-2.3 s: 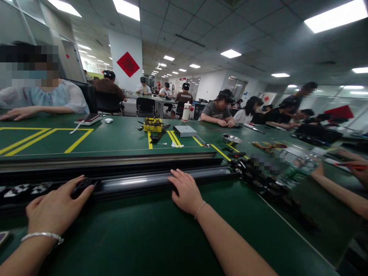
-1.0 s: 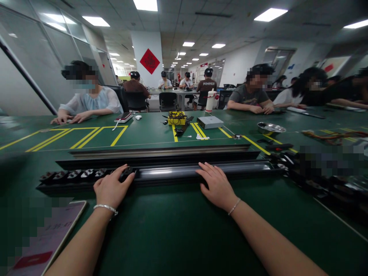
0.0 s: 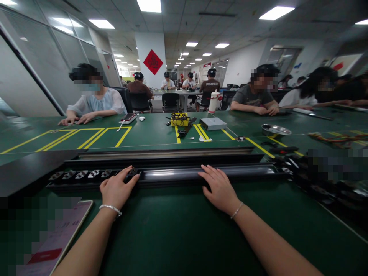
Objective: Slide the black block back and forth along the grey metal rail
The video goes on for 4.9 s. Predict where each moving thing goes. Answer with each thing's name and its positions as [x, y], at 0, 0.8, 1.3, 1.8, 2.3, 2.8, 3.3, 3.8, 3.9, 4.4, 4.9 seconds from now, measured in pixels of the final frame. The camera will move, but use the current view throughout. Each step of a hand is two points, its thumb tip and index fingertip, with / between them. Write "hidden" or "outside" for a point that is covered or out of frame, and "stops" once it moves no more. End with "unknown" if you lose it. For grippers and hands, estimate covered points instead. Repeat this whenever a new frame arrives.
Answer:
right hand: [206, 186]/[199, 174] [206, 186]/[199, 174] [202, 185]/[200, 167] [181, 187]/[180, 169] [176, 191]/[169, 174] stops

